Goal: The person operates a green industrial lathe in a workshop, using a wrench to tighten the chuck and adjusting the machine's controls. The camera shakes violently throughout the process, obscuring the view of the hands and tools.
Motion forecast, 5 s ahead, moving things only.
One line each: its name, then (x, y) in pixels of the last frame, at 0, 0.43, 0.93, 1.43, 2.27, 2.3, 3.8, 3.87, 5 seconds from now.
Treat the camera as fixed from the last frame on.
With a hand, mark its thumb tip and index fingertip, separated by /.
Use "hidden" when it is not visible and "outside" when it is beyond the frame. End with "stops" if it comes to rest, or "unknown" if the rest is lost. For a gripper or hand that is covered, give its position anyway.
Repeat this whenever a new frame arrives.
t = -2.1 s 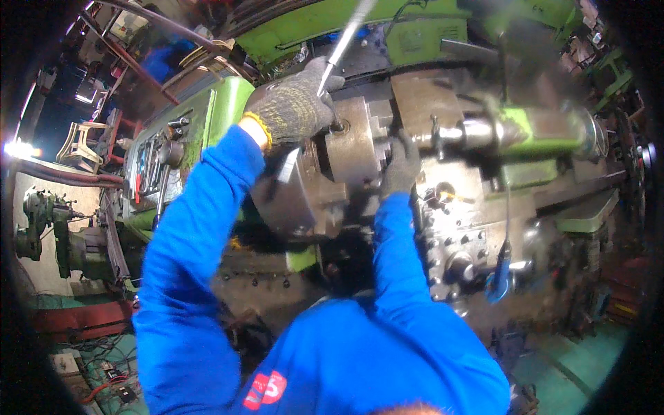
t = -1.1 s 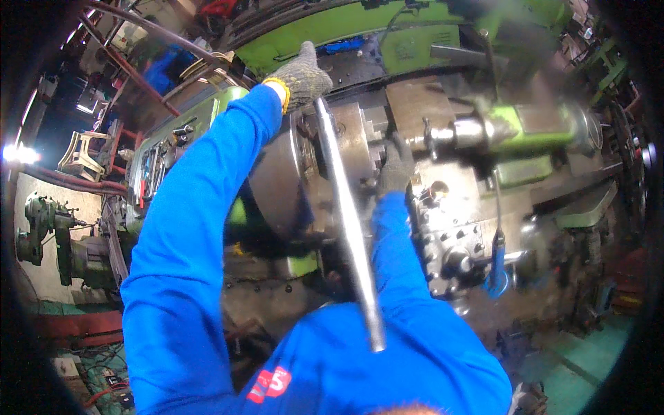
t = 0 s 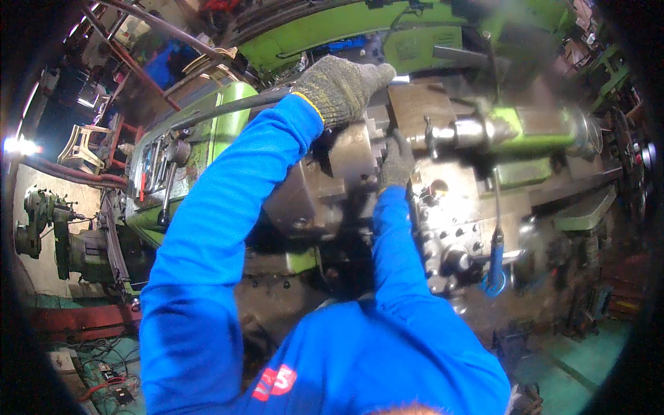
steel T-handle chuck wrench: (296, 95) (313, 81) (323, 80) (320, 76) (327, 74) (331, 74) (286, 74) (284, 71) (266, 107)
round steel lathe chuck: (348, 151) (345, 146) (342, 141) (347, 140) (347, 146) (348, 146) (338, 138) (338, 138) (349, 150)
left hand: (365, 101)/(378, 76) (361, 152)/(360, 139) (330, 99)/(325, 73) (321, 97)/(314, 65) (333, 97)/(328, 53) (338, 98)/(333, 54) (307, 85)/(309, 67) (307, 84)/(310, 66) (322, 82)/(317, 76)
right hand: (392, 140)/(396, 132) (391, 143)/(396, 131) (389, 148)/(406, 132) (391, 155)/(406, 148) (368, 202)/(384, 185) (368, 205)/(384, 188) (533, 270)/(533, 253) (534, 266)/(533, 248) (502, 315)/(507, 295)

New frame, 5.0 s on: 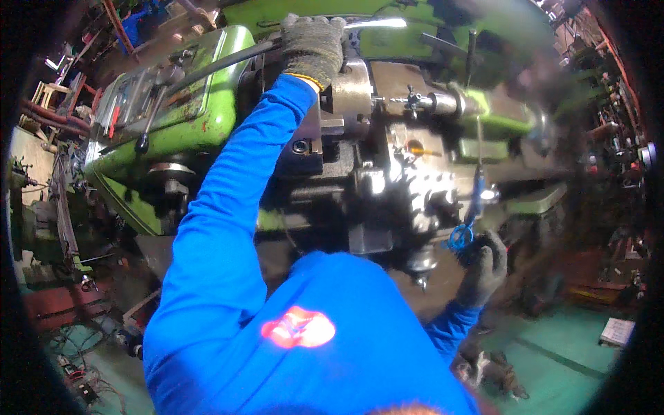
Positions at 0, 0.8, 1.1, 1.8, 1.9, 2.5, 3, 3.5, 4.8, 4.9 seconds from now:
steel T-handle chuck wrench: (280, 44) (312, 39) (312, 39) (312, 39) (312, 39) (312, 39) (312, 39) (288, 44) (305, 29) (309, 31)
left hand: (340, 33)/(333, 28) (370, 72)/(370, 61) (397, 149)/(396, 143) (360, 132)/(365, 121) (368, 131)/(367, 121) (366, 101)/(371, 104) (370, 100)/(372, 104) (392, 48)/(383, 28) (323, 40)/(313, 35) (335, 45)/(327, 49)
right hand: (486, 249)/(487, 233) (505, 241)/(509, 224) (548, 215)/(546, 202) (540, 121)/(541, 124) (540, 122)/(541, 125) (539, 123)/(538, 126) (538, 123)/(538, 126) (535, 119)/(534, 122) stops

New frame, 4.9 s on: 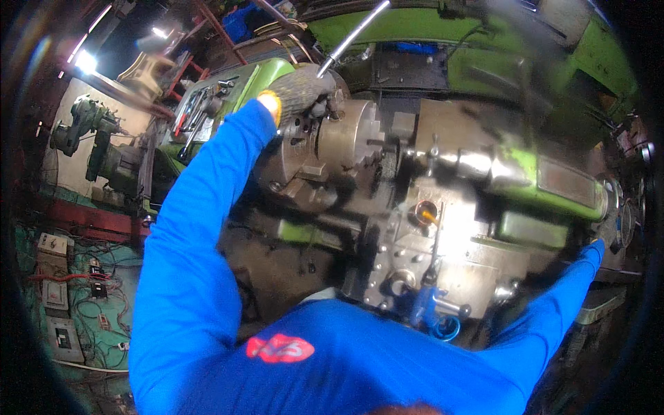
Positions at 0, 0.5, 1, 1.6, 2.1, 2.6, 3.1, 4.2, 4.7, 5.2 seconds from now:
steel T-handle chuck wrench: (324, 68) (318, 71) (303, 64) (313, 76) (314, 84) (315, 80) (319, 92) (316, 101) (310, 95) (307, 95)
left hand: (330, 88)/(328, 91) (325, 95)/(317, 70) (325, 109)/(318, 85) (325, 87)/(324, 68) (385, 193)/(387, 187) (337, 94)/(330, 69) (341, 89)/(320, 82) (339, 101)/(328, 79) (312, 95)/(313, 71) (388, 165)/(396, 169)
right hand: (610, 198)/(608, 204) (611, 198)/(610, 203) (612, 200)/(610, 206) (613, 206)/(611, 212) stops

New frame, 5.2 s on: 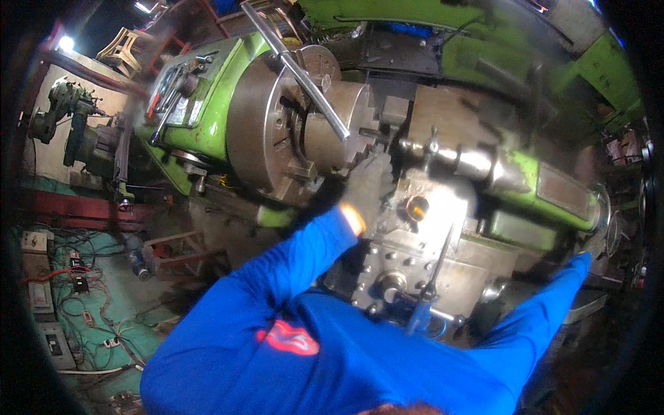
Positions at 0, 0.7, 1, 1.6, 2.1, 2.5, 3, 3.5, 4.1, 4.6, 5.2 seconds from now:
left hand: (383, 156)/(390, 160) (382, 128)/(389, 135) (381, 128)/(392, 134) (385, 131)/(392, 141) (381, 130)/(388, 139) (382, 129)/(391, 139) (381, 132)/(389, 140) (381, 132)/(388, 143) (386, 130)/(395, 139) stops

